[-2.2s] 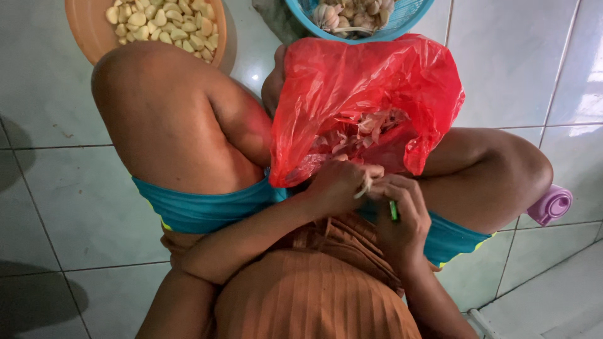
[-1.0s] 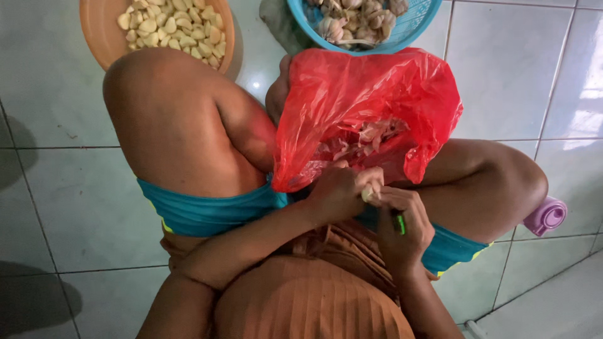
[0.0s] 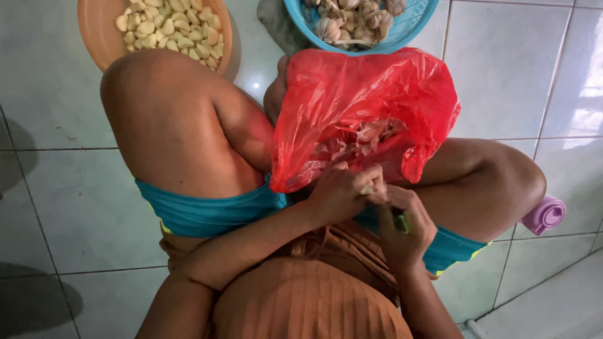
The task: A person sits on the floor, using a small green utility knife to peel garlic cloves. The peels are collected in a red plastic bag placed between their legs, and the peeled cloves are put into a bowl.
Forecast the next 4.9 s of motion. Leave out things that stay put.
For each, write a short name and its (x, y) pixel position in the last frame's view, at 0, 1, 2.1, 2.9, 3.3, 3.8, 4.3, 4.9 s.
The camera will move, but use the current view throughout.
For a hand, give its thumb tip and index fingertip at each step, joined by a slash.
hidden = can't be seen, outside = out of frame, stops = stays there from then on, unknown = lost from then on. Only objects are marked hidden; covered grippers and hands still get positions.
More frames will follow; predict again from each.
small green utility knife: (401, 221) (422, 194) hidden (387, 216) (391, 219) (391, 219) (397, 226) (394, 224)
left hand: (374, 200)/(390, 171) (376, 191)/(375, 187) (374, 192)/(371, 203) (377, 199)/(369, 201) (377, 203)/(373, 200) (378, 205)/(376, 196) (376, 203)/(390, 189) (377, 202)/(385, 191)
right hand: (379, 199)/(380, 203) (384, 180)/(389, 175) (401, 225)/(387, 182) (372, 214)/(378, 195) (371, 210)/(377, 194) (374, 211)/(377, 197) (381, 218)/(387, 196) (378, 215)/(380, 202)

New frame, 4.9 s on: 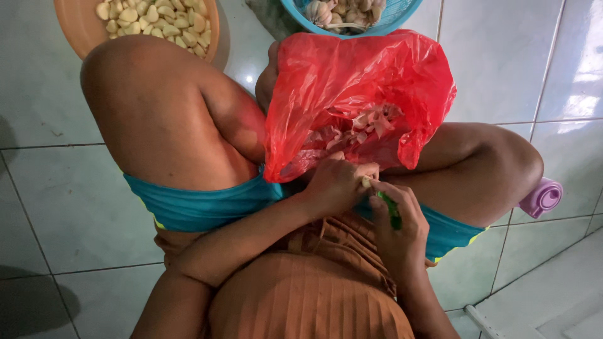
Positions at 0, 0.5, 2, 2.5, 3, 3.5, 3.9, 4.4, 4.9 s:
small green utility knife: (391, 209) (395, 214) (397, 202) (394, 193) (418, 158) (390, 174) (391, 176) (344, 44) (485, 135)
single garlic clove: (366, 182) (368, 182) (365, 184) (360, 176) (358, 171) (358, 164) (353, 168) outside hidden
left hand: (373, 189)/(381, 178) (373, 189)/(381, 179) (370, 192)/(385, 172) (372, 186)/(382, 166) (373, 172)/(371, 156) (370, 176)/(375, 157) (366, 172)/(369, 155) (359, 168)/(366, 170) (357, 168)/(366, 176)
right hand: (374, 200)/(376, 187) (381, 208)/(387, 180) (373, 191)/(373, 189) (377, 180)/(377, 180) (401, 144)/(400, 131) (351, 178)/(375, 177) (357, 182)/(366, 162) (310, 41)/(302, 0) (453, 132)/(448, 110)

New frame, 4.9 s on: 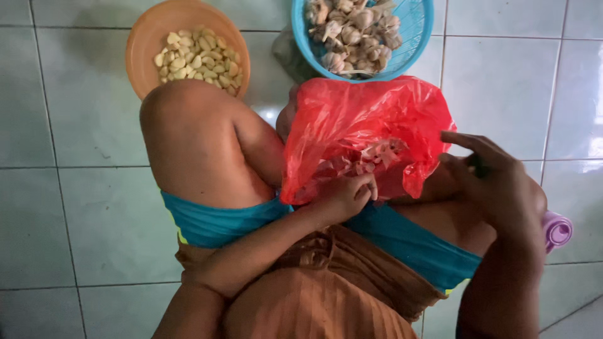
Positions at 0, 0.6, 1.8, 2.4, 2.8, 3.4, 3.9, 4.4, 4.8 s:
small green utility knife: (479, 167) (445, 79) (395, 208) (404, 210) (389, 218) (391, 217) (395, 231) (403, 238) (384, 230)
small unpeeled garlic bulb: hidden (389, 51) (365, 191) (364, 195) (363, 196) (367, 201) (368, 210) (369, 221) (367, 223)
left hand: (366, 196)/(374, 204) (365, 194)/(371, 203) (373, 207)/(379, 192) (374, 214)/(385, 207) (374, 212)/(380, 214) (376, 219)/(386, 217) (371, 232)/(383, 226) (380, 240)/(384, 247) (372, 248)/(372, 250)
right hand: (449, 164)/(445, 144) (390, 57)/(389, 54) (372, 204)/(381, 198) (383, 206)/(384, 195) (378, 223)/(378, 194) (375, 221)/(376, 201) (375, 230)/(377, 220) (375, 241)/(375, 231) (384, 236)/(380, 227)

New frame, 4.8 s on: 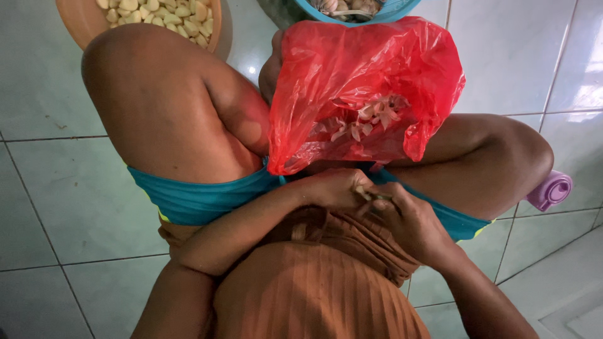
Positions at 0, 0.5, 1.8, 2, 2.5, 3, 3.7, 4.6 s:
small green utility knife: (382, 199) (394, 200) (386, 208) (384, 205) (392, 212) (390, 216) (394, 217) (399, 213)
small unpeeled garlic bulb: (363, 190) (363, 175) (364, 177) (365, 177) (369, 184) (367, 185) (364, 190) (360, 178)
left hand: (368, 215)/(368, 217) (374, 198)/(369, 209) (371, 196)/(362, 199) (370, 197)/(365, 199) (378, 203)/(370, 200) (370, 205)/(360, 202) (373, 207)/(359, 212) (363, 199)/(360, 206)
right hand: (381, 205)/(377, 196) (382, 205)/(377, 173) (370, 203)/(373, 190) (373, 201)/(373, 188) (385, 213)/(387, 187) (380, 215)/(381, 199) (381, 211)/(375, 199) (383, 202)/(374, 196)

